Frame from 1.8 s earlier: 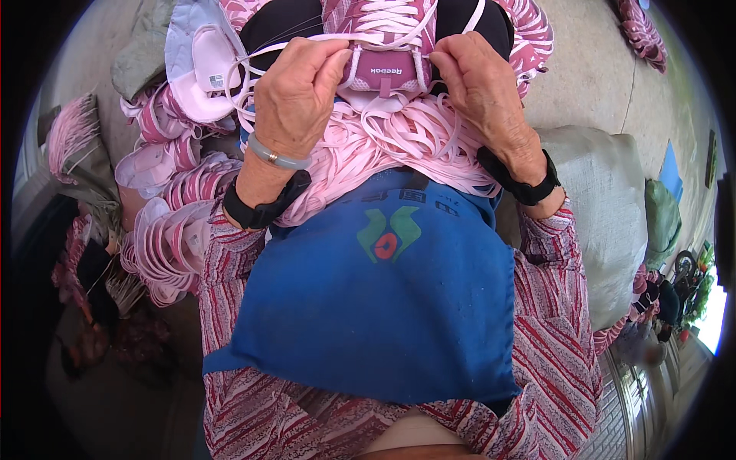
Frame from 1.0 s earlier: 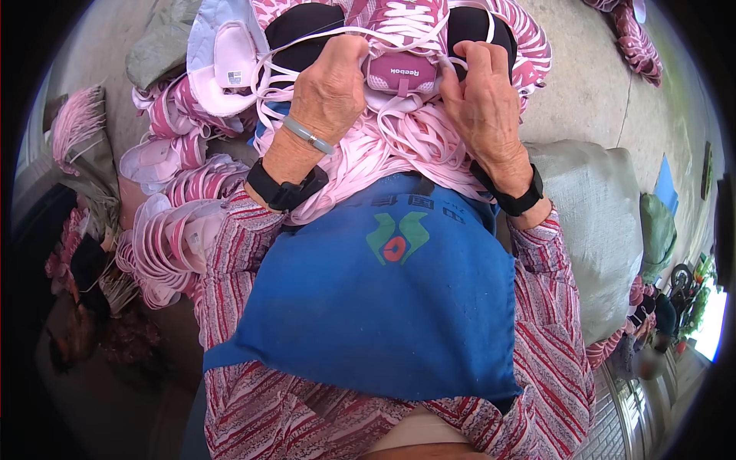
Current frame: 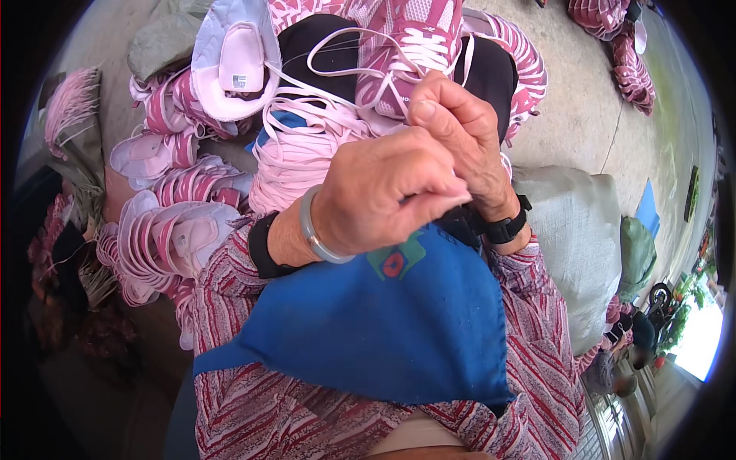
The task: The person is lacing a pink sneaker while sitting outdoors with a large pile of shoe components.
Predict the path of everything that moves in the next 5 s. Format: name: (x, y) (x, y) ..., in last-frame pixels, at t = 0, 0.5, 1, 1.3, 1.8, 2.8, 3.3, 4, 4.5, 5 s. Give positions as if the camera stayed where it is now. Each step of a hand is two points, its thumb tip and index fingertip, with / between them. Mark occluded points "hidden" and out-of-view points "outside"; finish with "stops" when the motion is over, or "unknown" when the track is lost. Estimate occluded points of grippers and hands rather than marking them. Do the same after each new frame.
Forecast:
pink Reebok sneaker upper: (412, 48) (414, 53) (415, 60) (415, 60) (415, 60) (415, 60) (415, 60) (416, 66) (416, 66) (417, 60)
light pink shoelace: (408, 58) (420, 68) (418, 69) (419, 71) (422, 61) (417, 67) (413, 67) (419, 67) (413, 69) (413, 65)
left hand: (450, 200)/(446, 185) (429, 110)/(436, 123) (408, 156)/(411, 159) (460, 192)/(450, 216) outside (332, 73)/(343, 70) (351, 79)/(351, 72) (374, 81)/(371, 72) (380, 97)/(367, 85) (369, 95)/(371, 73)
right hand: (418, 105)/(413, 117) (346, 284)/(353, 275) (443, 154)/(427, 160) (438, 113)/(397, 113) (510, 54)/(484, 32) (510, 124)/(493, 102) (507, 113)/(501, 102) (467, 112)/(468, 104) (457, 106)/(459, 99) (446, 102)/(453, 89)

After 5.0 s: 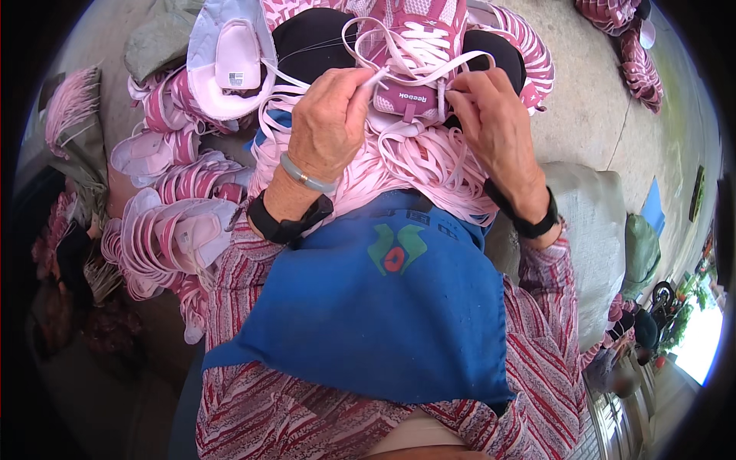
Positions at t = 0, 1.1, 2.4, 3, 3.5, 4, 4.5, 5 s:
pink Reebok sneaker upper: (419, 55) (422, 40) (420, 53) (416, 49) (401, 60) (407, 56) (404, 61) (396, 60)
light pink shoelace: (414, 60) (426, 51) (415, 62) stops
left hand: (369, 91)/(370, 69) (440, 96)/(439, 86) (419, 25)/(409, 21) (415, 33)/(402, 26) (405, 26)/(392, 27) (403, 27)/(393, 27) (392, 41)/(380, 41) (374, 106)/(358, 104)
right hand: (449, 99)/(456, 84) (458, 101)/(456, 94) (490, 280)/(485, 280) (432, 112)/(433, 114) (431, 121)/(433, 124) (457, 142)/(457, 146) (527, 268)/(519, 272) (504, 293)/(496, 296)

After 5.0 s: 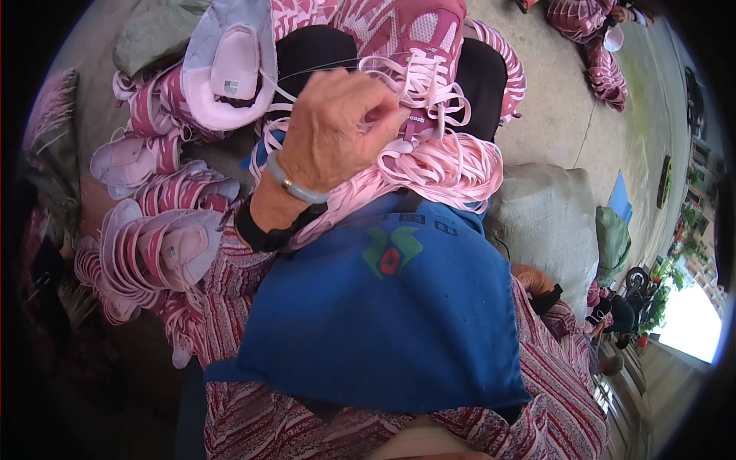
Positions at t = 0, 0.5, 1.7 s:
pink Reebok sneaker upper: (422, 75) (414, 67) (400, 62)
light pink shoelace: (423, 85) (423, 85) (403, 74)
left hand: (398, 115)/(384, 112) (392, 148)/(376, 139) (391, 107)/(408, 126)
right hand: (495, 285)/(488, 289) (457, 152)/(462, 134) (427, 114)/(437, 99)

